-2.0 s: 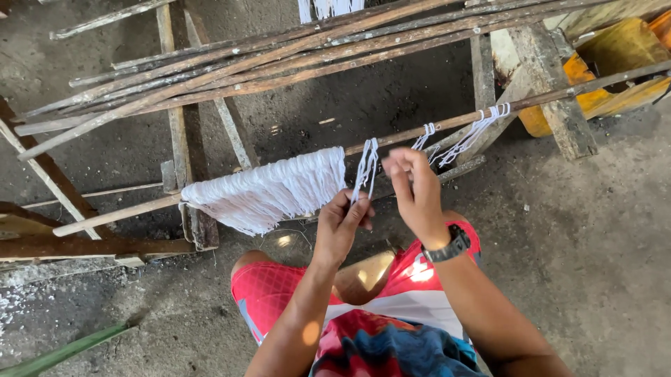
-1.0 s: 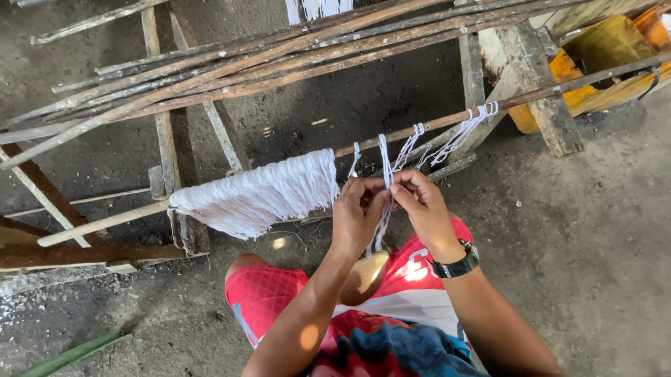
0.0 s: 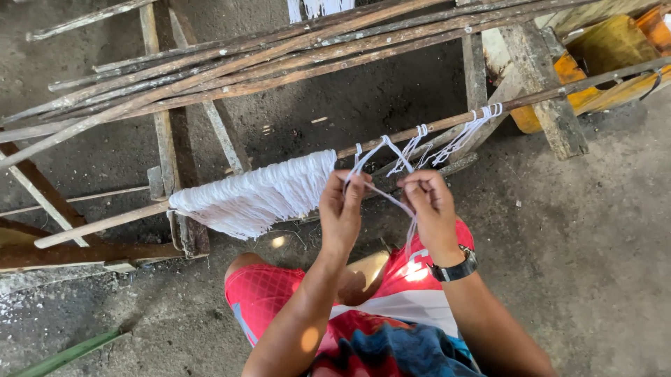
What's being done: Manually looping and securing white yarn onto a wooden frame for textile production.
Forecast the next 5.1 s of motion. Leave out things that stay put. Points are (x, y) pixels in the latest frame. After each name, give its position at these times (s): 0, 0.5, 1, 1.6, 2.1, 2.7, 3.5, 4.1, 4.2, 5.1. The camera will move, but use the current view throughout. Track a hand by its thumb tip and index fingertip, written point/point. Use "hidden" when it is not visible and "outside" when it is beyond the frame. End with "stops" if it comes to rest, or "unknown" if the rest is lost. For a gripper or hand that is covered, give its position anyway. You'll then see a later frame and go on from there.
white yarn strands: (398, 173) (437, 166) (403, 180) (431, 161) (419, 159) hidden hidden hidden hidden hidden
white yarn strands: (356, 162) (351, 168) (359, 174) (359, 172) (359, 172) (358, 174) (368, 187) (361, 172) (362, 167) (372, 183)
left hand: (356, 178)/(362, 178) (339, 180)/(348, 186) (373, 197)/(374, 194) (367, 196)/(374, 195) (355, 199)/(363, 196) (349, 205)/(359, 199) (349, 204)/(343, 196) (336, 204)/(340, 194) (327, 203)/(332, 194) (347, 205)/(352, 211)
right hand: (410, 183)/(408, 179) (444, 162)/(447, 154) (407, 190)/(405, 188) (448, 172)/(442, 174) (454, 173)/(456, 169) (476, 144)/(485, 124) (374, 182)/(361, 171) (332, 182)/(337, 169) (335, 175)/(338, 167) (362, 211)/(356, 195)

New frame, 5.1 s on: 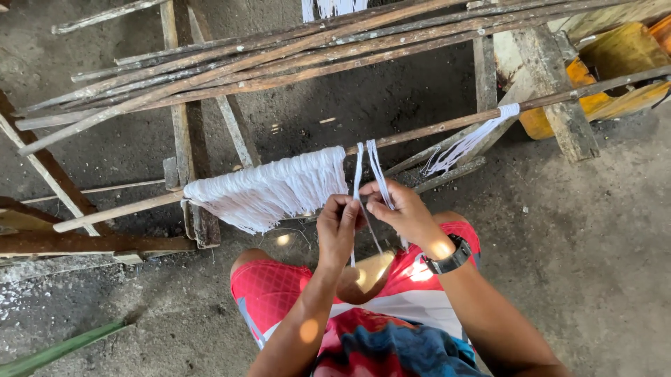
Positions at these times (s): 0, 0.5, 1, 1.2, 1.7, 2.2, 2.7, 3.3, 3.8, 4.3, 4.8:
white yarn strands: (381, 180) (382, 181) (382, 184) (379, 183) (390, 184) (384, 180) (410, 170) (415, 170) (385, 178) stops
left hand: (356, 201)/(360, 207) (351, 203)/(352, 207) (352, 211)/(351, 212) (356, 203)/(367, 207) (346, 205)/(352, 208) (352, 190)/(356, 188) (348, 197)/(346, 198) (341, 191)/(350, 198) (365, 209)/(359, 210) (349, 204)/(352, 208) (346, 247)/(348, 246)
right hand: (370, 207)/(364, 192) (372, 212)/(366, 196) (371, 215)/(373, 210) (369, 206)/(374, 205) (380, 201)/(379, 197) (374, 202)/(372, 207) (405, 176)/(397, 180) (400, 179)/(395, 176) (359, 193)/(360, 190) (362, 188)/(362, 190) (359, 196)/(355, 193)

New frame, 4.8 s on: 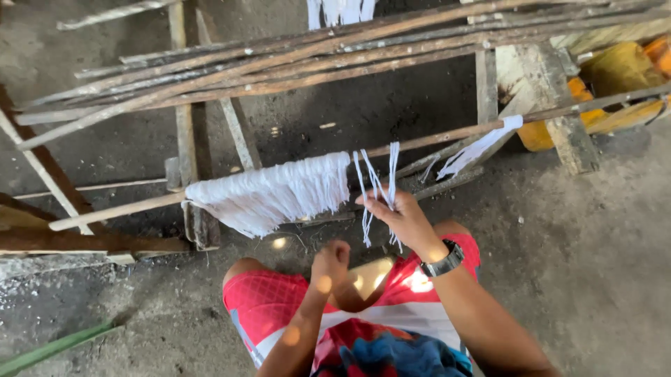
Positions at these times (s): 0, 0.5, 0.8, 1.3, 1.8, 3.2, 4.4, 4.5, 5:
left hand: (345, 252)/(347, 251) (352, 218)/(356, 221) (358, 222)/(355, 227) (324, 216)/(327, 221) (352, 201)/(355, 192) (376, 189)/(374, 190) (380, 203)/(375, 203) stops
right hand: (363, 202)/(359, 198) (363, 210)/(363, 204) (362, 219)/(360, 212) (377, 218)/(370, 207) (387, 201)/(368, 194) (388, 182)/(391, 171) (392, 191)/(387, 188) (395, 188)/(387, 184) (388, 182)/(387, 177)

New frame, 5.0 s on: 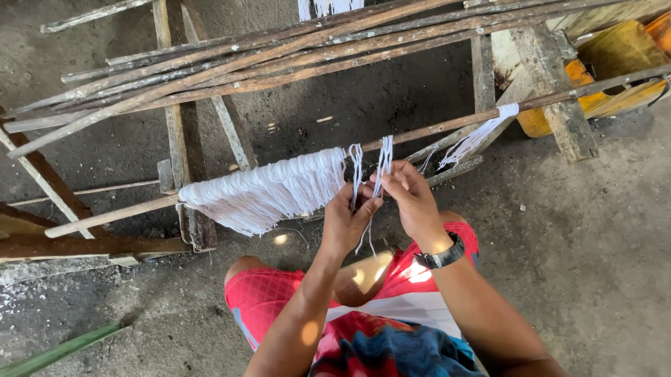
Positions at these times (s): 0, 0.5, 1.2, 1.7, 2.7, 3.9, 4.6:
white yarn strands: (383, 173) (390, 177) (392, 176) (391, 178) (387, 174) (434, 164) hidden
left hand: (378, 199)/(370, 199) (370, 194)/(366, 196) (379, 200)/(375, 201) (379, 199)/(378, 202) (351, 206)/(366, 213) (324, 205)/(340, 216) (310, 130)/(307, 120)
right hand: (383, 176)/(381, 171) (383, 177)/(384, 163) (402, 174)/(384, 172) (393, 187)/(386, 178) (369, 182)/(368, 160) (454, 144)/(434, 149) (511, 112)/(538, 97)

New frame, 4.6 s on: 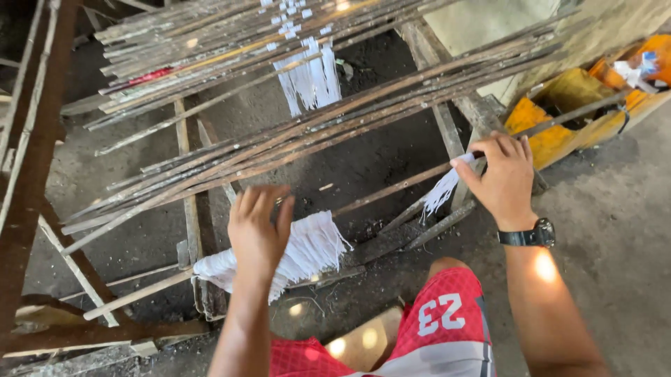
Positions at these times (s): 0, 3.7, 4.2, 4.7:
small white yarn bundle: (445, 185) (460, 173) (452, 167) (457, 202)
long thin wooden stick: hidden (379, 252) (398, 254) (418, 255)
right hand: (456, 162)/(474, 149) (478, 144)/(477, 134) (484, 158)/(501, 148) (477, 140)/(457, 151)

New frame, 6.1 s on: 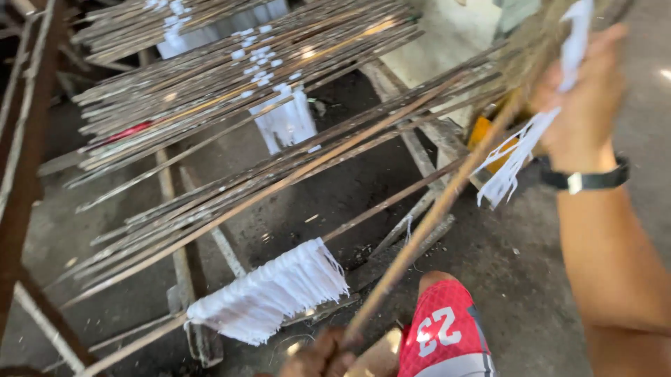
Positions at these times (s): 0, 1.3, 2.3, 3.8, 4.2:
small white yarn bundle: (535, 131) (324, 66) (301, 112) (285, 122) (285, 122)
long thin wooden stick: (446, 199) (268, 41) (282, 90) (271, 105) (271, 105)
left hand: (389, 349)/(397, 326) (265, 58)/(261, 52) (282, 105)/(270, 98) (340, 271)/(330, 246) (349, 289)/(350, 286)
right hand: (541, 85)/(525, 71) (437, 148)/(437, 149) (438, 150)/(439, 150) (356, 250)/(348, 242) (348, 258)/(340, 256)

